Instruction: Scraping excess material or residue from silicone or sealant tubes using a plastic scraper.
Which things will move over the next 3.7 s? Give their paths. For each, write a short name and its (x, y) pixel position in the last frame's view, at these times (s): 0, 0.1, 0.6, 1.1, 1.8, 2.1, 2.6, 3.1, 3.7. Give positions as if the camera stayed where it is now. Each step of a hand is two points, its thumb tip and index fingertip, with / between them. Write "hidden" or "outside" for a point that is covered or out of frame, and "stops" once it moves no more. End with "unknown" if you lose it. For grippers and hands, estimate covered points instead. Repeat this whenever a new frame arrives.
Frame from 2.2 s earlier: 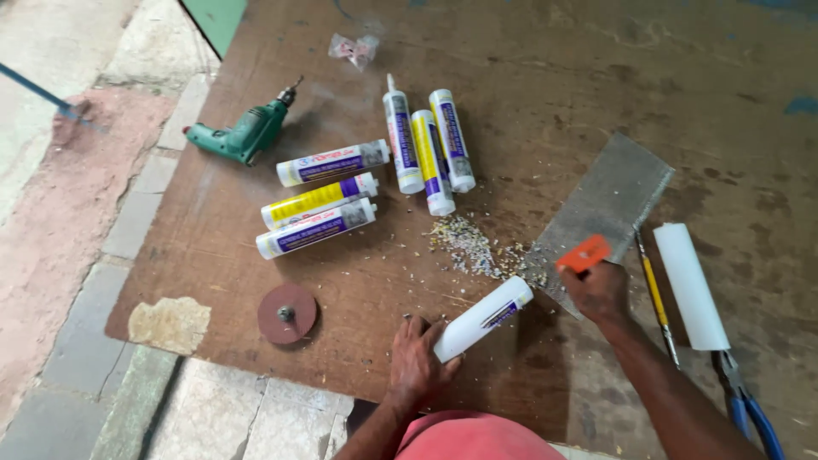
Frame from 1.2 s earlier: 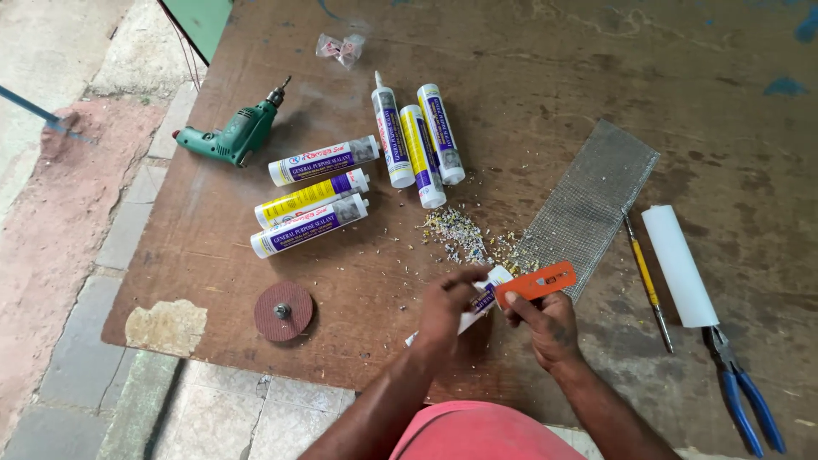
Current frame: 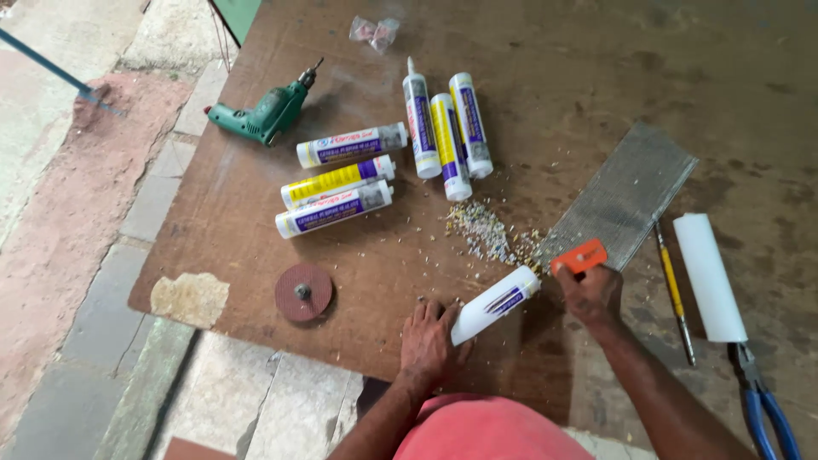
orange plastic scraper: (579, 259) (553, 275) (576, 267) (579, 268) (510, 309) (587, 261) (566, 274) (562, 267) (568, 272)
right hand: (551, 270)/(553, 269) (530, 284)/(533, 282) (542, 276)/(548, 281) (550, 274)/(556, 274) (498, 309)/(502, 307) (559, 272)/(560, 273) (545, 278)/(547, 277) stops

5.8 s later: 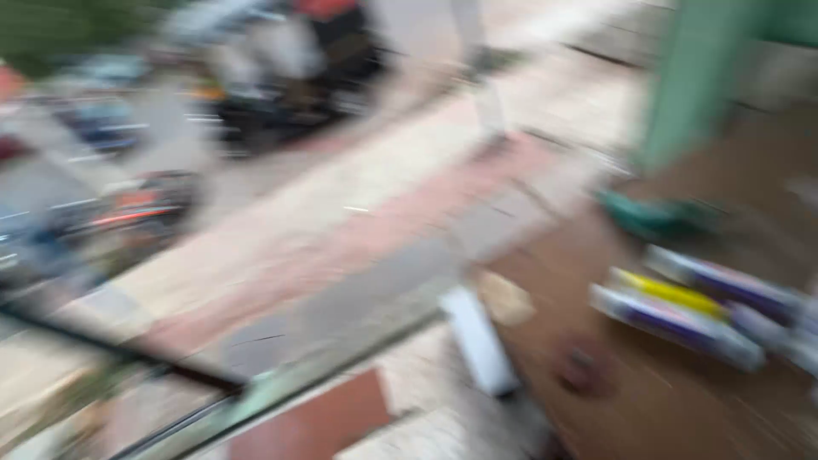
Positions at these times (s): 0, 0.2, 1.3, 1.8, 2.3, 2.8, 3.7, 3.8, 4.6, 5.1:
orange plastic scraper: hidden (640, 361) (535, 346) (536, 344) (569, 325) (611, 319) (587, 319) (613, 306) (539, 349) (533, 350)
white sealant tube with partly scraped label: hidden (539, 371) (510, 346) stops
right hand: (714, 391)/(708, 384) (604, 353)/(603, 349) (518, 347)/(520, 341) (520, 345)/(522, 339) (540, 334)/(542, 335) (577, 321)/(578, 321) (560, 326)/(563, 322) (588, 315)/(590, 313) (527, 342)/(532, 341) (517, 352)/(519, 345)

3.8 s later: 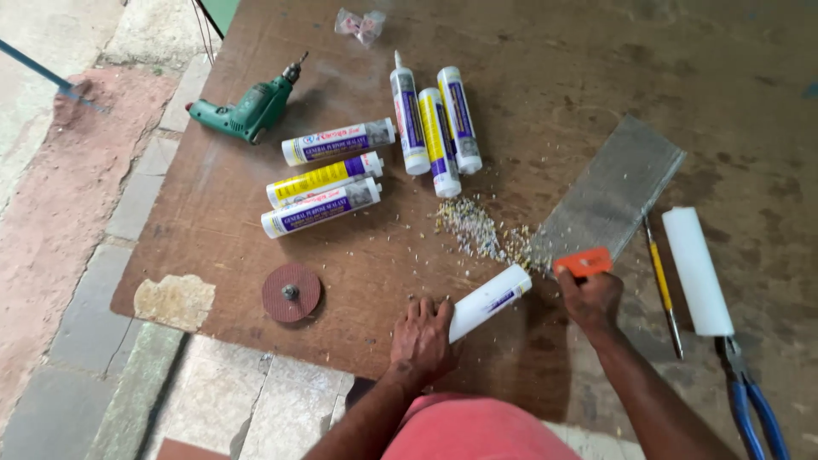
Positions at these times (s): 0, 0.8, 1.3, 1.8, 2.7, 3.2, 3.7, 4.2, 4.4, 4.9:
orange plastic scraper: (582, 263) (512, 311) (506, 312) (509, 312) (536, 299) (584, 286) (614, 279) (551, 291) (600, 285) (580, 270)
right hand: (558, 274)/(560, 272) (500, 305)/(505, 304) (490, 315)/(492, 309) (498, 309)/(499, 303) (516, 298)/(518, 295) (548, 284)/(549, 281) (581, 277)/(582, 274) (535, 295)/(538, 290) (566, 285)/(566, 286) (554, 281)/(560, 280)

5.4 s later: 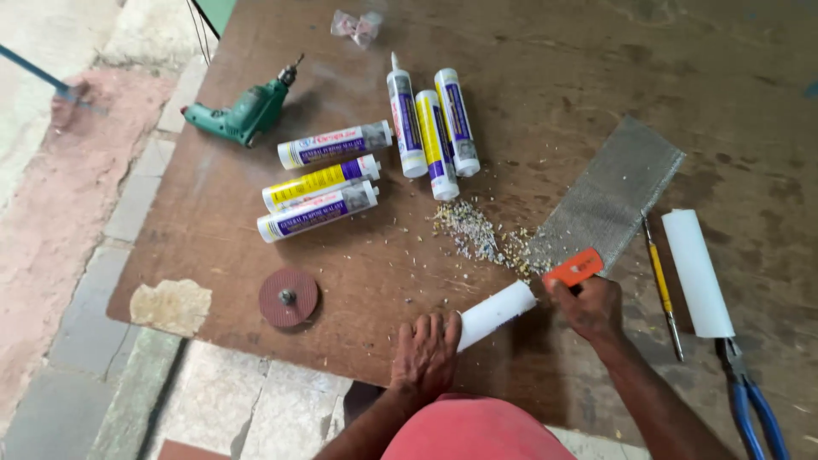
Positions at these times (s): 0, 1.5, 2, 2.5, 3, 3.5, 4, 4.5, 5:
orange plastic scraper: (573, 271) (581, 263) (600, 282) (599, 285) (592, 283) (587, 287) (581, 286) (496, 309) (539, 293)
white sealant tube with partly scraped label: (484, 318) (481, 313) (477, 314) (493, 317) (474, 333) (474, 333) (472, 308) stops
left hand: (444, 346)/(447, 311) (443, 349)/(445, 311) (454, 338)/(439, 304) (468, 308)/(462, 304) (498, 335)/(534, 287) (520, 429)/(577, 246) (458, 339)/(450, 282) (452, 342)/(446, 299) (456, 341)/(448, 299)
right hand: (549, 279)/(549, 279) (554, 277)/(562, 280) (569, 288)/(567, 285) (570, 291)/(567, 289) (562, 292)/(559, 292) (557, 293)/(555, 291) (554, 291)/(550, 282) (481, 317)/(479, 311) (514, 297)/(514, 293)

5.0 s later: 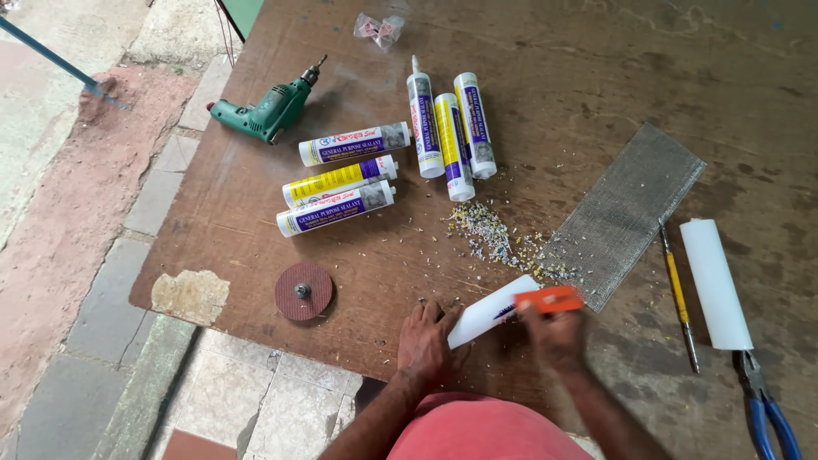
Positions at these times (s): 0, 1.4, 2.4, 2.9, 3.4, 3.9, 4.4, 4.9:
orange plastic scraper: (548, 300) (591, 288) (536, 300) (502, 312) (505, 312) (521, 319) (564, 295) (600, 286)
right hand: (522, 304)/(523, 300) (555, 290)/(554, 288) (516, 302)/(513, 297) (490, 315)/(491, 311) (495, 314)/(497, 310) (506, 318)/(506, 311) (539, 298)/(538, 294) (564, 288)/(560, 284)

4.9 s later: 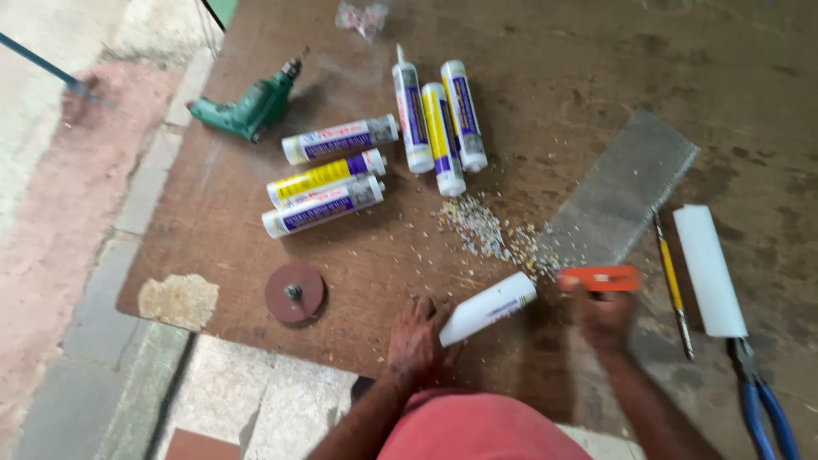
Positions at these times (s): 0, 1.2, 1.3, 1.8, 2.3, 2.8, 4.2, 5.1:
orange plastic scraper: (599, 279) (578, 285) (577, 284) (582, 296) (574, 291) (589, 290) (580, 272) (557, 291)
left hand: (457, 346)/(450, 303) (523, 316)/(536, 305) (516, 316)/(536, 304) (521, 314)/(516, 297) (524, 305)/(516, 312) (473, 346)/(465, 291) (471, 341)/(460, 299) (474, 341)/(462, 302)
right hand: (563, 281)/(559, 277) (558, 292)/(551, 288) (558, 292)/(550, 288) (543, 298)/(542, 289) (555, 319)/(567, 272) (569, 294)/(569, 285) (556, 276)/(557, 271) (541, 297)/(557, 271)

